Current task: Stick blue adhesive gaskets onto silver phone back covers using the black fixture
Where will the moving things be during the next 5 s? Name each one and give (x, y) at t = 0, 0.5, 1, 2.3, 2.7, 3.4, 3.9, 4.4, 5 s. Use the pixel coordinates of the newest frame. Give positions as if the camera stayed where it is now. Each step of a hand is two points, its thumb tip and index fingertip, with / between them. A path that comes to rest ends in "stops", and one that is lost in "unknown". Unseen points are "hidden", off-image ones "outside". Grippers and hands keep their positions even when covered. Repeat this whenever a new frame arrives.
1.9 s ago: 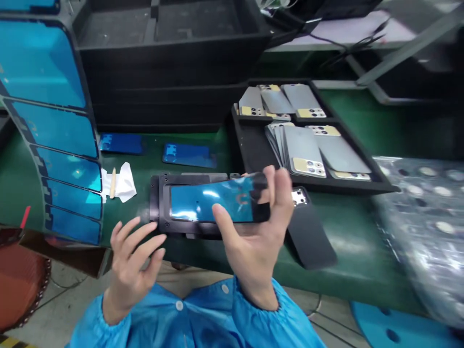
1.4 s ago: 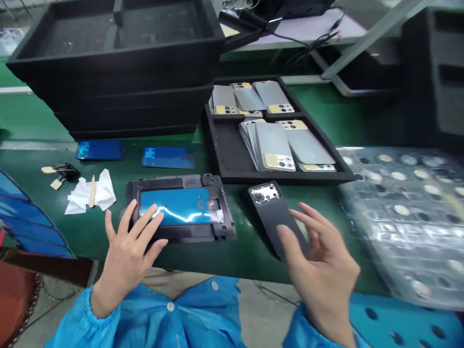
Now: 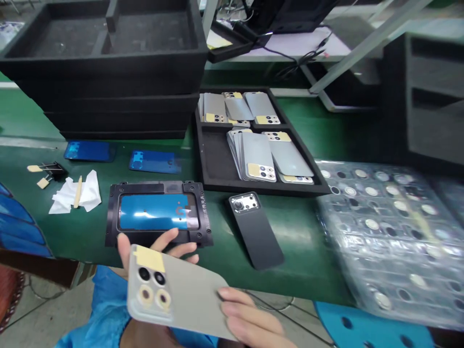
silver phone back cover: hidden (137, 304) (174, 239) (160, 217) stops

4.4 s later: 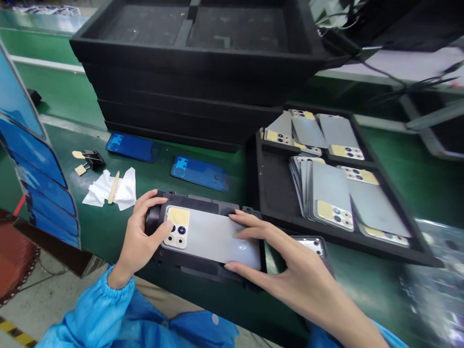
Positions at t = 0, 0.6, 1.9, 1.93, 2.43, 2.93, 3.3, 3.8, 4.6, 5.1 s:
blue adhesive gasket: hidden hidden hidden hidden hidden hidden hidden (125, 300) (131, 310) (136, 317)
silver phone back cover: (211, 238) (210, 234) (209, 232) (208, 232) (205, 231) (206, 232) (178, 256) (126, 302) outside (135, 316)
left hand: (170, 220)/(165, 203) (168, 219)/(168, 207) (168, 215)/(165, 204) (168, 216)/(165, 204) (168, 215)/(164, 204) (168, 215)/(162, 204) (180, 320)/(178, 307) (105, 310)/(140, 265) outside (93, 275)/(154, 283)
right hand: (230, 257)/(238, 244) (228, 256)/(218, 229) (182, 296)/(195, 241) (179, 291)/(192, 239) (196, 233)/(198, 210) (237, 229)/(226, 216) (259, 255)/(276, 267) unknown

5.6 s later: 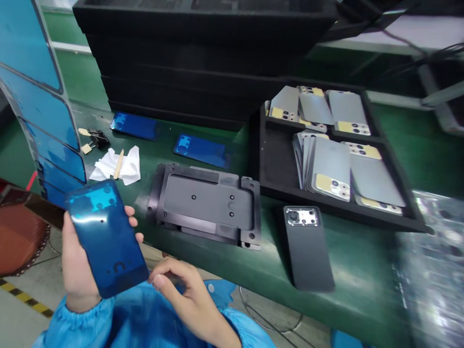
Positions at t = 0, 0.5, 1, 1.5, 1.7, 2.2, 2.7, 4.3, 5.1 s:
blue adhesive gasket: (107, 238) (117, 239) (114, 236) (95, 234) (89, 239) (78, 240) (77, 239) hidden hidden
silver phone back cover: (107, 238) (117, 239) (115, 236) (96, 234) (90, 239) (78, 241) (78, 239) (172, 269) (198, 149)
long clear strip of blue gaskets: (38, 116) (38, 116) (38, 116) (38, 116) (38, 116) (38, 116) (38, 116) (38, 116) (66, 114)
left hand: (71, 205)/(113, 204) (90, 207)/(127, 207) (85, 211)/(123, 204) (46, 229)/(98, 205) (28, 250)/(91, 214) (18, 256)/(69, 213) (8, 251)/(71, 208) (161, 303)/(160, 243) (52, 196)/(54, 194)
right hand: (151, 275)/(149, 289) (147, 273)/(144, 293) (146, 263)/(141, 287) (121, 283)/(124, 299) (119, 283)/(126, 301) (128, 277)/(129, 291) (138, 272)/(134, 281) (160, 265)/(200, 238) (207, 160)/(209, 144)

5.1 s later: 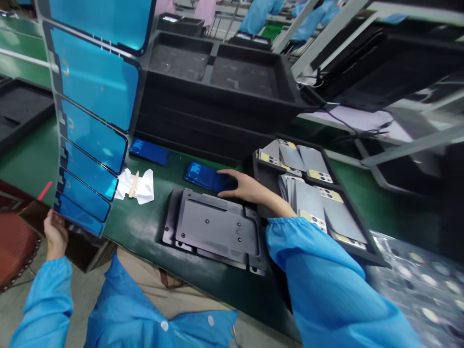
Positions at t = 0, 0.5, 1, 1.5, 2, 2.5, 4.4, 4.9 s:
blue adhesive gasket: hidden (91, 255) (95, 248) (114, 258) (231, 226) (226, 224) (216, 211) (216, 211)
long clear strip of blue gaskets: (93, 130) (123, 149) (136, 135) (96, 152) (91, 96) stops
left hand: (59, 205)/(60, 203) (74, 263)/(72, 266) (83, 251)/(82, 252) (73, 269)/(97, 264) (54, 235)/(30, 215) (181, 241)/(189, 229) unknown

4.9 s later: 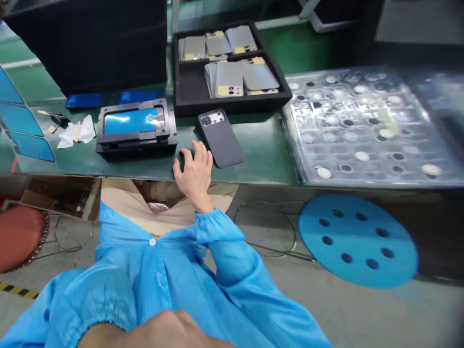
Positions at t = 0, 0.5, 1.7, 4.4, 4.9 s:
silver phone back cover: hidden hidden hidden (137, 141) (86, 168)
right hand: (179, 162)/(182, 153) (176, 162)/(181, 153) (171, 162)/(175, 153) (133, 166)/(156, 130) unknown

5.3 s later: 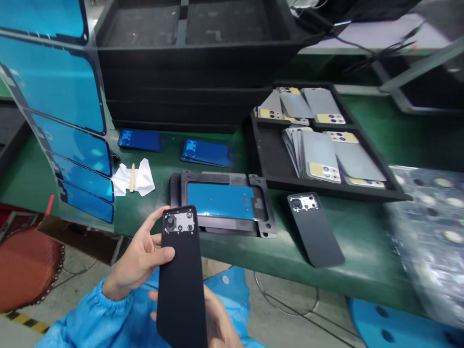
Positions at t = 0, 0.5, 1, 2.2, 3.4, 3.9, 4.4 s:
silver phone back cover: (181, 278) (178, 272) (388, 252) (232, 195) (230, 198) stops
left hand: (176, 249)/(166, 206) (174, 243)/(163, 202) (165, 201)/(166, 192) (195, 193)/(179, 175) (192, 192)/(176, 179) stops

